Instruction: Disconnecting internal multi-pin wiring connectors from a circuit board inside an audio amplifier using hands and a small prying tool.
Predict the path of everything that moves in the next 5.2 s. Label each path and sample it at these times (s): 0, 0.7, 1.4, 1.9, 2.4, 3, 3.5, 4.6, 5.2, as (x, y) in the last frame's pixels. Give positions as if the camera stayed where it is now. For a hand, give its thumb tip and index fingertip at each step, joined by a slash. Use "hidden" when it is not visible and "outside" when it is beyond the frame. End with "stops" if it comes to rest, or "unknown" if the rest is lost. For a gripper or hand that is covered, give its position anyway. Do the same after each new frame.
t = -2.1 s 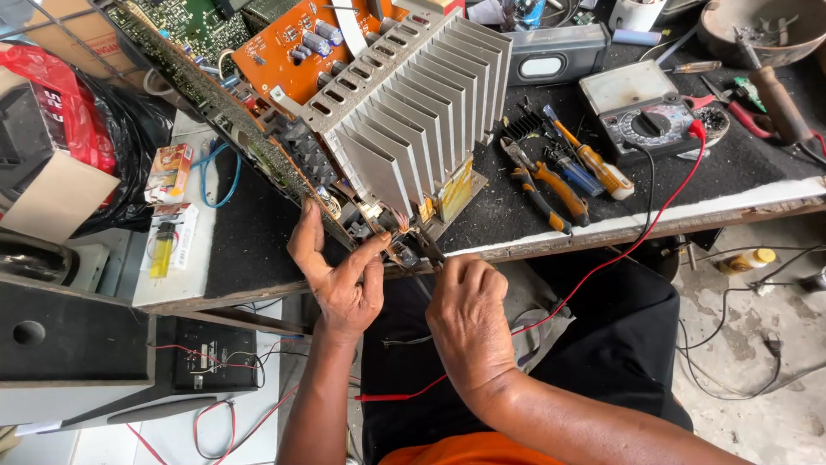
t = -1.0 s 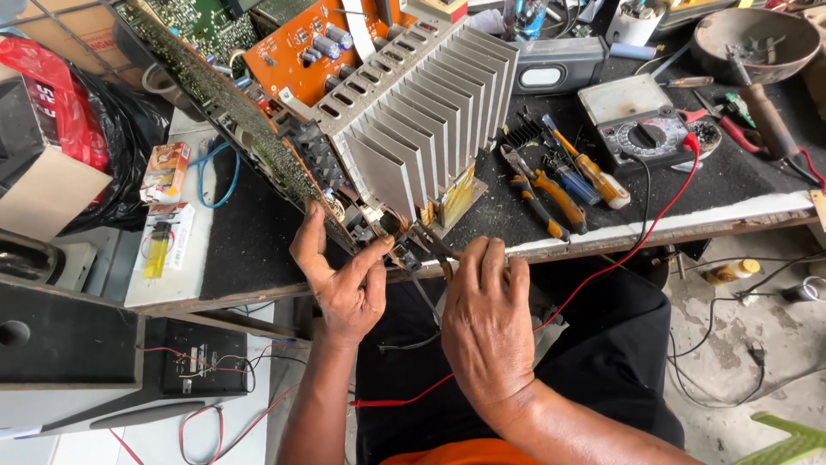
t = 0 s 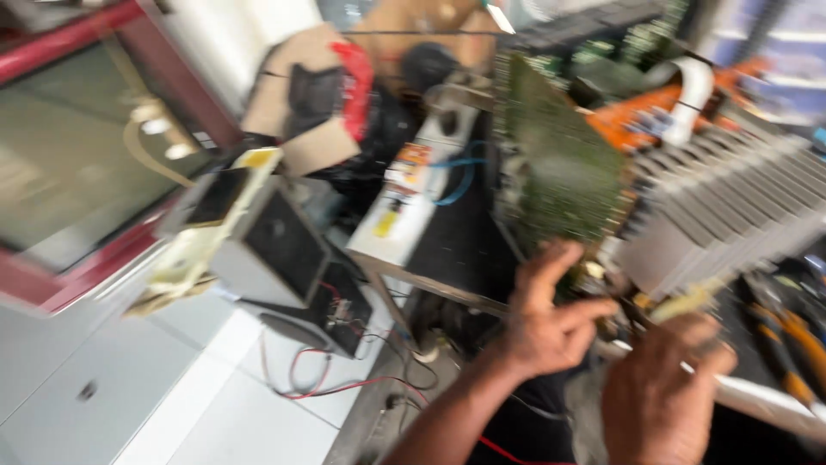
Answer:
orange-handled needle-nose pliers: (642, 320) (648, 316) (657, 336) (639, 356) (642, 353) (700, 371) (696, 331) (692, 352) (687, 358)
left hand: (582, 309)/(613, 303) (583, 305)/(609, 300) (584, 306)/(610, 302) (570, 299)/(603, 299) (585, 297)/(614, 293) (588, 296)/(621, 293) (596, 296)/(625, 297) (619, 354)/(628, 340) (638, 359)/(647, 343)
right hand: (640, 353)/(677, 321) (666, 336)/(698, 332) (657, 356)/(681, 383) (645, 391)/(653, 408) (641, 391)/(642, 382) (649, 382)/(656, 367) (639, 309)/(656, 305) (632, 351)/(644, 343) (639, 363)/(641, 354)

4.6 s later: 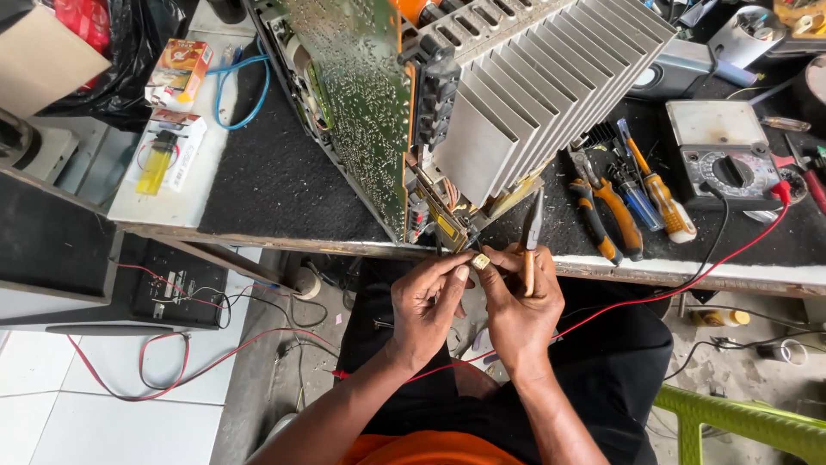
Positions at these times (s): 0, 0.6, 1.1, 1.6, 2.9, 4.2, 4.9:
orange-handled needle-nose pliers: (530, 245) (528, 251) (524, 259) (518, 266) (566, 231) (560, 214) (560, 214)
small white connector plug: (480, 261) (492, 264) (491, 267) (487, 276) (498, 268) (498, 234) (508, 249)
left hand: (466, 270)/(472, 252) (483, 269)/(490, 251) (483, 277)/(489, 257) (477, 279)/(486, 263) (489, 282)/(496, 257) (514, 292)/(488, 237) (503, 266)/(508, 239)
right hand: (479, 259)/(489, 249) (487, 269)/(488, 260) (486, 279)/(483, 266) (486, 289)/(480, 266) (552, 246)/(575, 252) (565, 86)/(552, 62) (660, 160)/(635, 142)

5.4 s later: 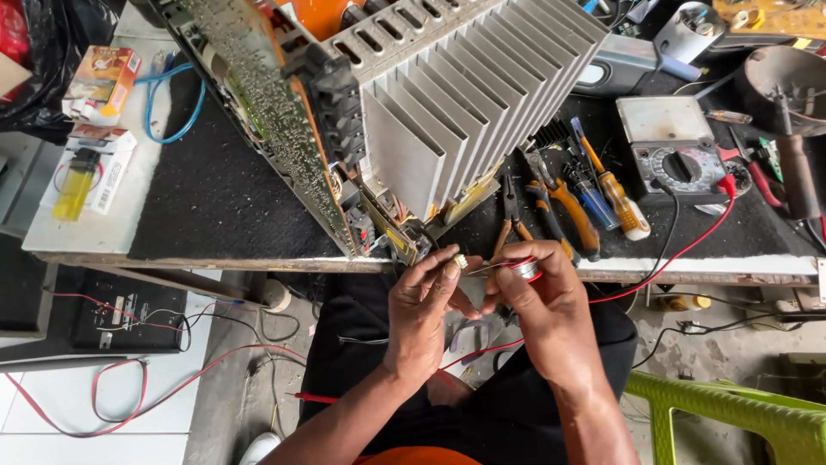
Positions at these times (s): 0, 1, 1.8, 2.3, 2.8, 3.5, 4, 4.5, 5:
small white connector plug: (460, 261) (458, 266) (461, 266) (464, 260) (467, 242) (463, 237) stops
red and blue solder spool: (525, 269) (516, 280) (497, 282) (493, 274) (498, 226) (496, 233) stops
gray cable with stripped ends: (372, 341) (372, 341) (372, 341) (372, 341) (372, 341) (372, 341) (391, 315) (427, 315) (376, 328)
left hand: (453, 271)/(458, 248) (453, 272)/(458, 254) (456, 272)/(462, 254) (458, 267)/(460, 248) (467, 278)/(456, 235) (306, 330)/(312, 310) (349, 340)/(345, 340) (362, 351)/(365, 332) (372, 335)/(370, 329)
right hand: (504, 274)/(506, 260) (490, 270)/(496, 270) (476, 280)/(478, 270) (473, 268)/(474, 261) (479, 246)/(484, 223) (455, 356)/(452, 356) (370, 346)/(368, 339) (384, 354)/(383, 345) (382, 370)/(390, 366)

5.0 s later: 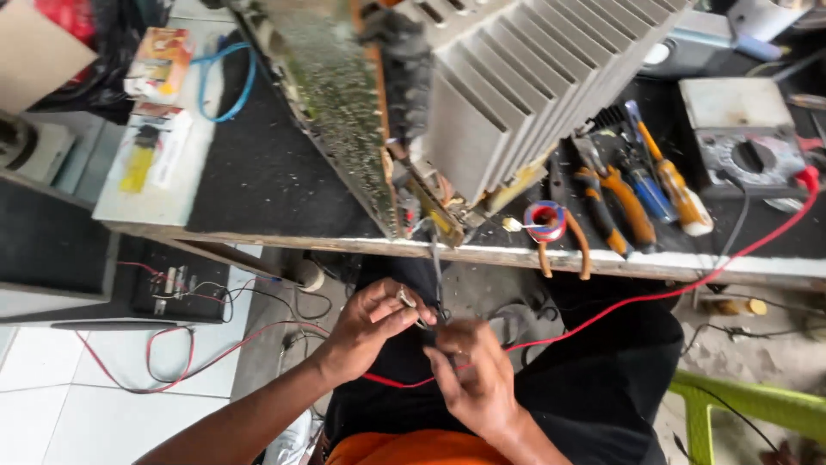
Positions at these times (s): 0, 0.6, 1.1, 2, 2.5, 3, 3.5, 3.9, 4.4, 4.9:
red multimeter probe: (381, 380) (377, 395) (500, 372) hidden hidden (525, 391) (544, 351) (590, 373) (547, 382) (538, 379)
black multimeter probe: hidden hidden hidden hidden hidden hidden (523, 342) (559, 352) (521, 362) (514, 357)
gray cable with stripped ends: (439, 307) (453, 298) (517, 298) (530, 290) (488, 278) (477, 292) (494, 309) (488, 288) (503, 279) (497, 278)
left hand: (415, 319)/(412, 312) (423, 315)/(428, 312) (453, 327)/(458, 326) (492, 331)/(489, 334) (482, 321)/(479, 327) (483, 312)/(488, 322) (527, 396)/(525, 411) (493, 342)/(515, 337) (498, 340)/(494, 337) (499, 342)/(491, 339)
right hand: (425, 353)/(433, 350) (398, 404)/(382, 391) (508, 389)/(497, 376) (526, 336)/(518, 324) (559, 307)/(553, 302) (530, 397)/(519, 384) (514, 355)/(514, 356) (557, 367)/(565, 335) (520, 377)/(518, 383) (515, 371)/(505, 379)

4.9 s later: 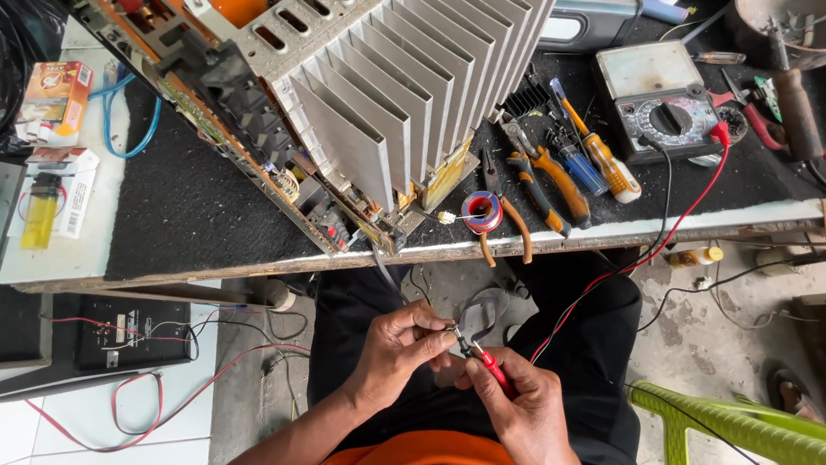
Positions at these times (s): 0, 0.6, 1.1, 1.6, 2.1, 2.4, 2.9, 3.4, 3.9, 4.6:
red multimeter probe: (493, 369) (499, 360) (494, 364) (489, 364) (500, 308) (497, 252) hidden hidden hidden hidden
black multimeter probe: (467, 351) (466, 349) (464, 350) (459, 350) (449, 355) stops
left hand: (451, 339)/(444, 337) (448, 339)/(442, 335) (448, 334)/(447, 328) (446, 336)/(436, 334) (437, 329)/(423, 328) (439, 330)/(424, 332) (434, 328)/(419, 331) (435, 330)/(420, 329) stops
right hand: (470, 366)/(462, 375) (471, 360)/(460, 368) (469, 366)/(461, 366) (462, 366)/(461, 365) (501, 331)/(503, 289) (499, 264)/(499, 240) (492, 242)/(483, 203) (494, 240)/(486, 207) stops

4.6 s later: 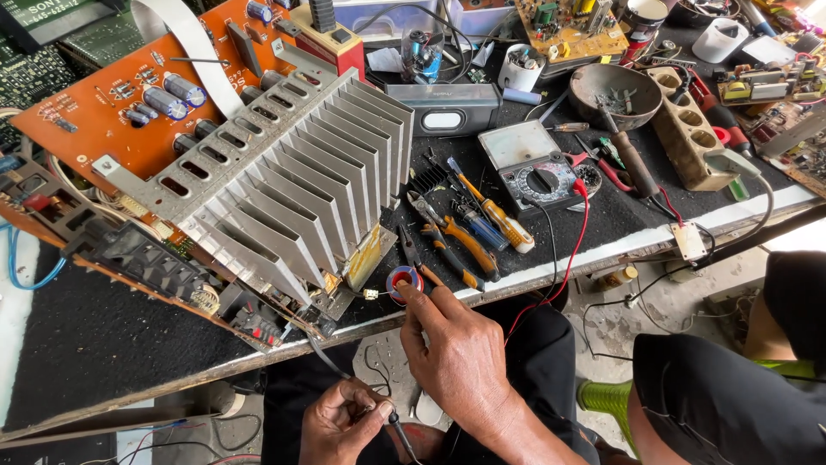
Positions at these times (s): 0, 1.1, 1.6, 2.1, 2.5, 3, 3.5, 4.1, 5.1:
red multimeter probe: hidden (414, 416) (418, 415) (430, 388) (411, 296) (408, 291) (414, 288) (410, 294) (393, 301)
black multimeter probe: (399, 433) (392, 421) (390, 418) (414, 377) (424, 299) (419, 301) (420, 297) (423, 302) (403, 313)
gray cable with stripped ends: (338, 371) (330, 363) (326, 365) (319, 357) (310, 355) (308, 350) (306, 357) (301, 351) (303, 347)
left hand: (387, 408)/(368, 411) (388, 393)/(370, 400) (385, 393)/(368, 397) (378, 386)/(365, 383) (385, 338)/(363, 303) (375, 310)/(356, 282) (372, 305)/(366, 286) (364, 299)/(363, 276) (368, 304)/(367, 281)
right hand: (419, 310)/(403, 282) (386, 437)/(395, 408) (385, 434)/(393, 412) (422, 399)/(418, 405) (392, 303)/(389, 288) (381, 295)/(377, 296) (400, 285)/(393, 292) (393, 288)/(388, 291) (394, 294)/(379, 299)

